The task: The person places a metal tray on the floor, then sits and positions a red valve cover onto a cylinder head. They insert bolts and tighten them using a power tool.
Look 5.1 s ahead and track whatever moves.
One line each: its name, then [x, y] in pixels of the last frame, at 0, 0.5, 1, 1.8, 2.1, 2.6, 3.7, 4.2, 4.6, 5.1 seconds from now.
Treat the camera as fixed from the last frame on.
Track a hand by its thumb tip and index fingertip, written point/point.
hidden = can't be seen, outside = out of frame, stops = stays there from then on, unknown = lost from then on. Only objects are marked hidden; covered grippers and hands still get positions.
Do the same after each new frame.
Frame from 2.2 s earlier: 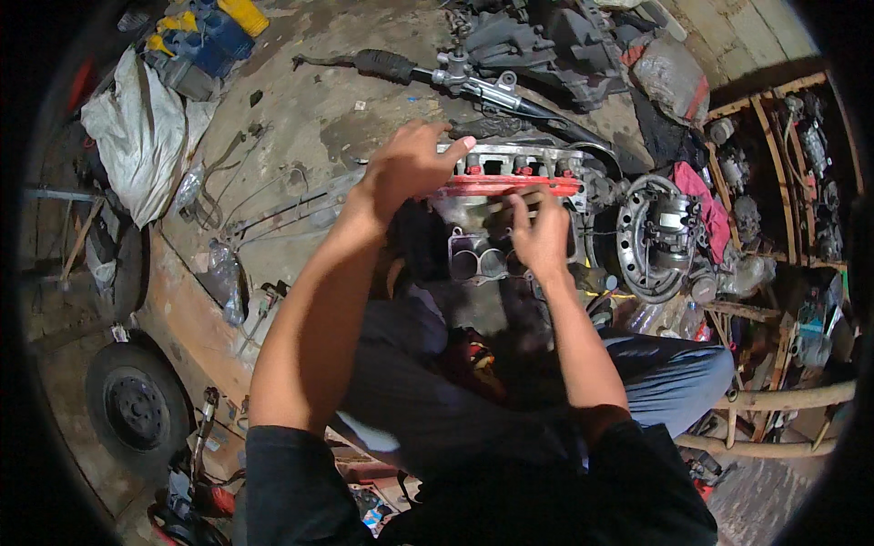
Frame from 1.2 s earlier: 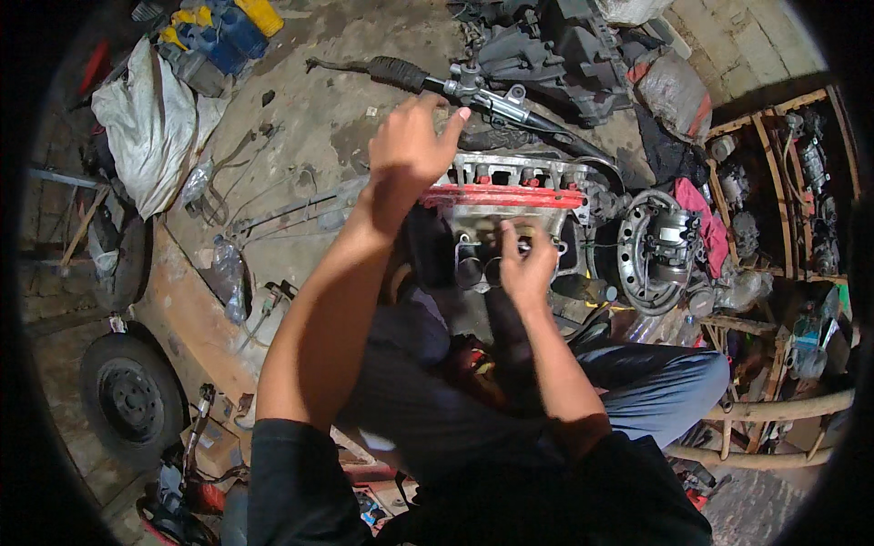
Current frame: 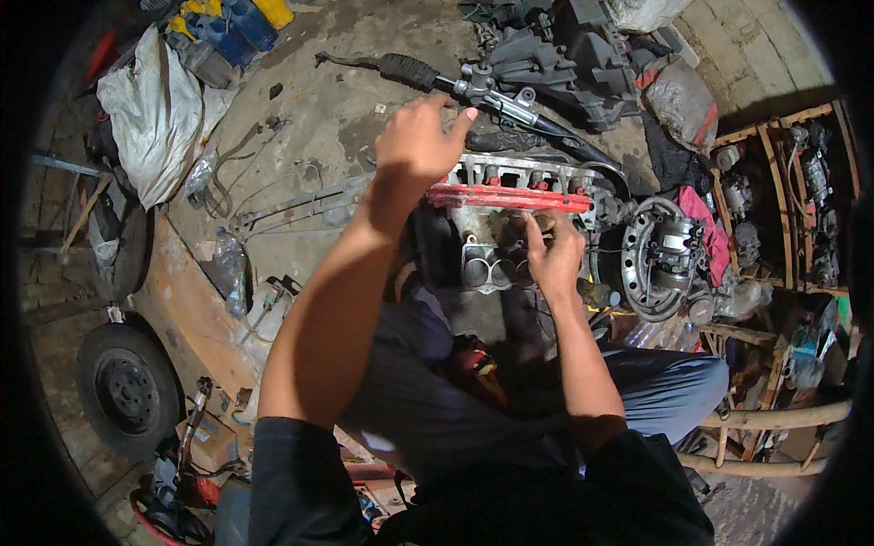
wooden-handled paintbrush: [545, 222] [531, 226] [496, 249] [538, 265] [661, 225] [653, 191] [634, 193] [635, 178] [620, 187] [630, 170]
left hand: [475, 113]/[445, 104] [475, 114]/[447, 104] [479, 113]/[453, 102] [478, 129]/[450, 114] [488, 190]/[477, 156] [498, 251]/[508, 194] [496, 262]/[502, 201] unknown
right hand: [529, 217]/[537, 215] [535, 234]/[540, 230] [492, 246]/[497, 242] [526, 252]/[529, 246] [667, 244]/[665, 233] [657, 193]/[658, 190] [630, 194]/[634, 187] [637, 183]/[640, 175] [615, 191]/[624, 187] [633, 163]/[638, 164]

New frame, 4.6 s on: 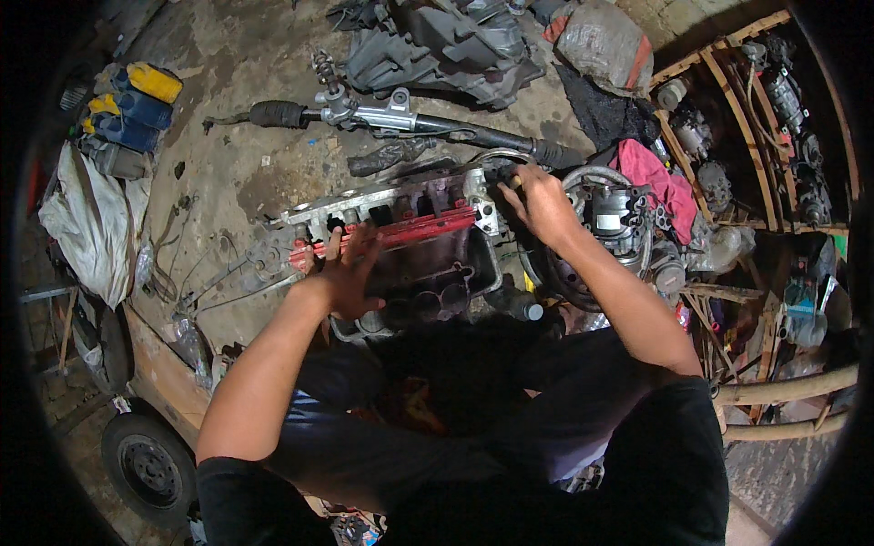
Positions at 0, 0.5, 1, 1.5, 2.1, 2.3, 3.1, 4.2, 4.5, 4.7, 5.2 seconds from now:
wooden-handled paintbrush: [512, 180] [521, 156] [506, 182] [507, 171] [498, 174] [507, 153] [517, 169] [517, 254] [612, 191] [606, 194] [570, 180]
right hand: [506, 188]/[517, 179] [521, 147]/[531, 145] [514, 175]/[514, 176] [514, 164]/[513, 166] [502, 163]/[508, 162] [510, 145]/[520, 143] [514, 157]/[520, 157] [525, 259]/[525, 247] [613, 205]/[616, 183] [608, 196]/[606, 187] [566, 190]/[567, 185]

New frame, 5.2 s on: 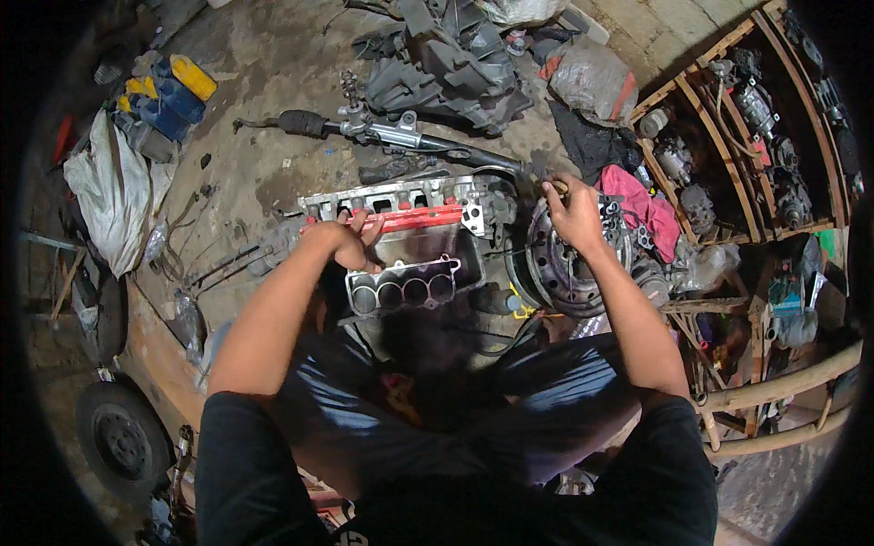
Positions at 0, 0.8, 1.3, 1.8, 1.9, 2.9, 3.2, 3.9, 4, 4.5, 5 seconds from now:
wooden-handled paintbrush: [546, 182] [533, 200] [521, 188] [519, 186] [526, 186] [570, 177] [632, 197] [571, 158] [536, 160] [486, 208] [470, 212]
right hand: [542, 189]/[545, 188] [533, 200]/[535, 197] [525, 175]/[528, 185] [516, 180]/[518, 187] [525, 168]/[526, 178] [604, 165]/[594, 167] [685, 202]/[670, 199] [545, 149]/[542, 161] [514, 159]/[520, 165] [465, 205]/[483, 199] [449, 207]/[461, 209]

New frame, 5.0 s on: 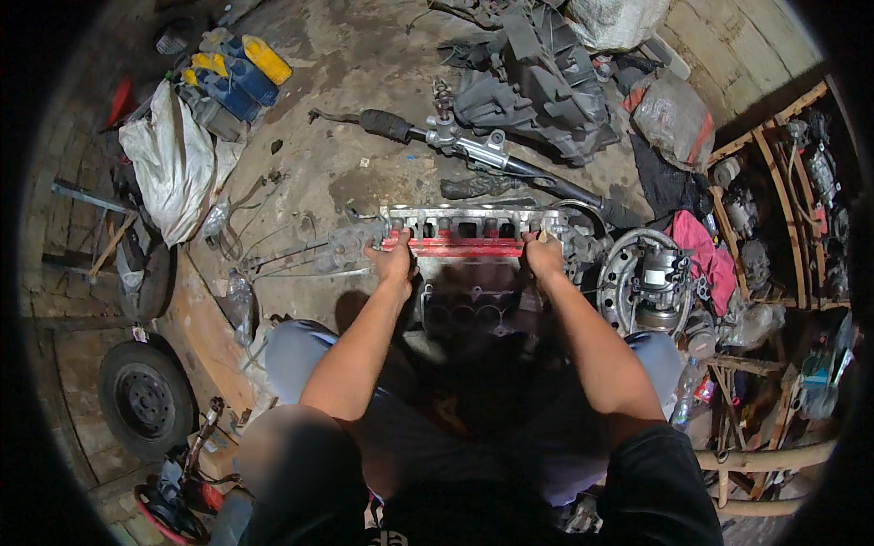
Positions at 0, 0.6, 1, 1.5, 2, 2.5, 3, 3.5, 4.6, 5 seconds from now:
metal intake manifold with red rail: [464, 266] [446, 265] [414, 276] [410, 282] [424, 267] [408, 281] [408, 281] [408, 281] [403, 284] [409, 280]
wooden-handled paintbrush: [541, 242] [504, 286] [472, 297] [465, 296] [509, 284] [628, 253] [513, 335] [441, 279] [485, 279] [493, 255]
left hand: [407, 228]/[371, 241] [367, 225]/[368, 225] [339, 248]/[337, 243] [333, 261]/[333, 260] [347, 233]/[349, 234] [329, 241]/[299, 244] [513, 353]/[507, 331] [456, 293]/[445, 285] [407, 289]/[405, 251] [415, 285]/[408, 249]
right hand: [522, 234]/[532, 237] [508, 228]/[510, 232] [468, 245]/[470, 247] [461, 245]/[462, 246] [492, 231]/[494, 236] [615, 223]/[597, 230] [521, 346]/[518, 322] [548, 344]/[565, 314] [494, 290]/[488, 280] [493, 266]/[491, 255]

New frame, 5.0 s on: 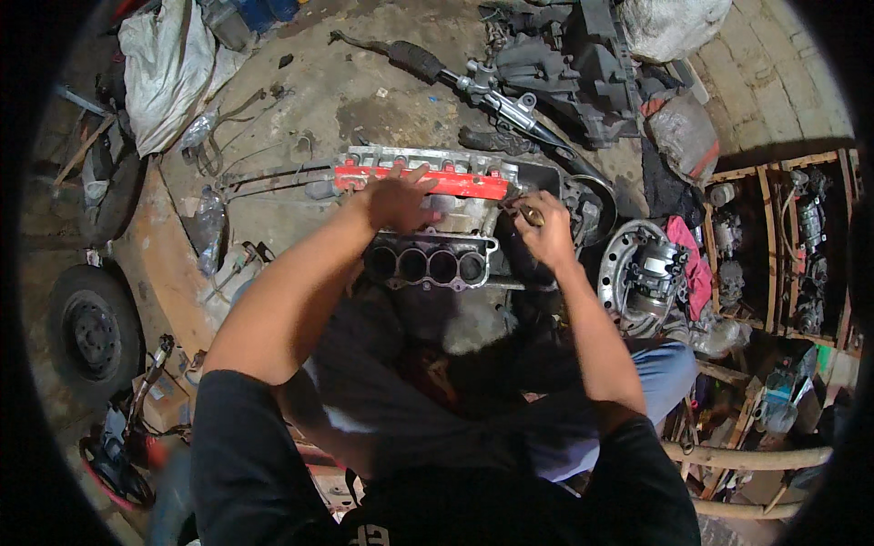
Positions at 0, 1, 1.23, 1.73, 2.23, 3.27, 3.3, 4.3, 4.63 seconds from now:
wooden-handled paintbrush: [523, 207] [533, 236] [527, 217] [507, 217] [510, 217] [494, 226] [489, 224] [528, 201] [470, 217]
left hand: [434, 222]/[431, 183] [434, 220]/[432, 181] [432, 220]/[431, 181] [434, 218]/[434, 179] [430, 212]/[435, 177] [432, 205]/[441, 175] [434, 205]/[443, 174] [424, 204]/[431, 183] [423, 200]/[432, 183]
right hand: [521, 219]/[521, 207] [536, 238]/[536, 230] [538, 220]/[541, 222] [511, 218]/[511, 217] [512, 229]/[504, 217] [514, 231]/[492, 218] [511, 236]/[490, 224] [543, 215]/[528, 198] [486, 225]/[479, 215]

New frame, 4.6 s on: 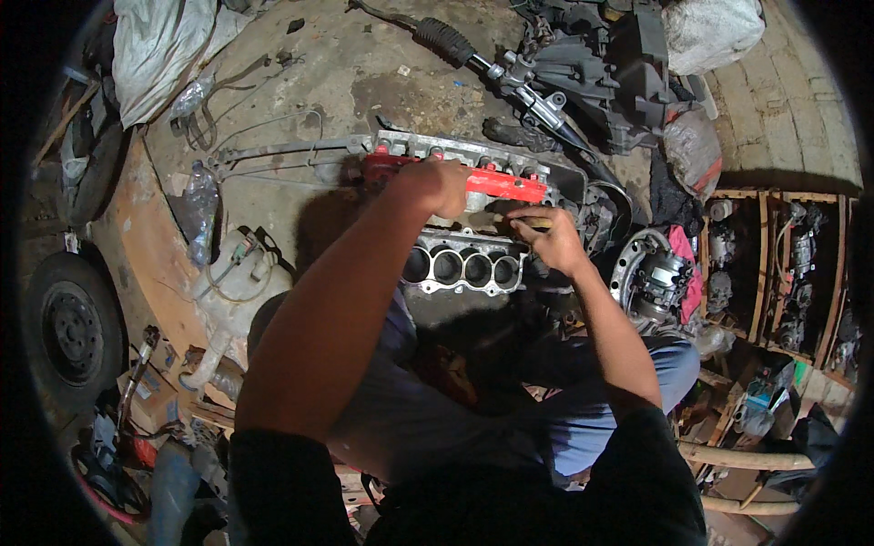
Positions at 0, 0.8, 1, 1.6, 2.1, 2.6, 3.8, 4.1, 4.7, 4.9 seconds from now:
wooden-handled paintbrush: [505, 220] [533, 229] [491, 228] [473, 203] [450, 205] [503, 212] [583, 208] [569, 224] [559, 208] [546, 235]
left hand: [458, 198]/[464, 179] [445, 196]/[458, 178] [442, 196]/[463, 175] [391, 194]/[406, 158] [394, 161]/[392, 151] [396, 157]/[392, 150] [394, 166]/[407, 140] [400, 164]/[413, 134] [406, 159]/[407, 127] [409, 161]/[406, 128]
right hand: [522, 230]/[515, 219] [534, 237]/[533, 220] [488, 236]/[484, 223] [465, 200]/[463, 191] [444, 210]/[444, 198] [495, 220]/[494, 212] [588, 224]/[579, 207] [575, 234]/[570, 224] [565, 232]/[552, 214] [553, 254]/[539, 234]

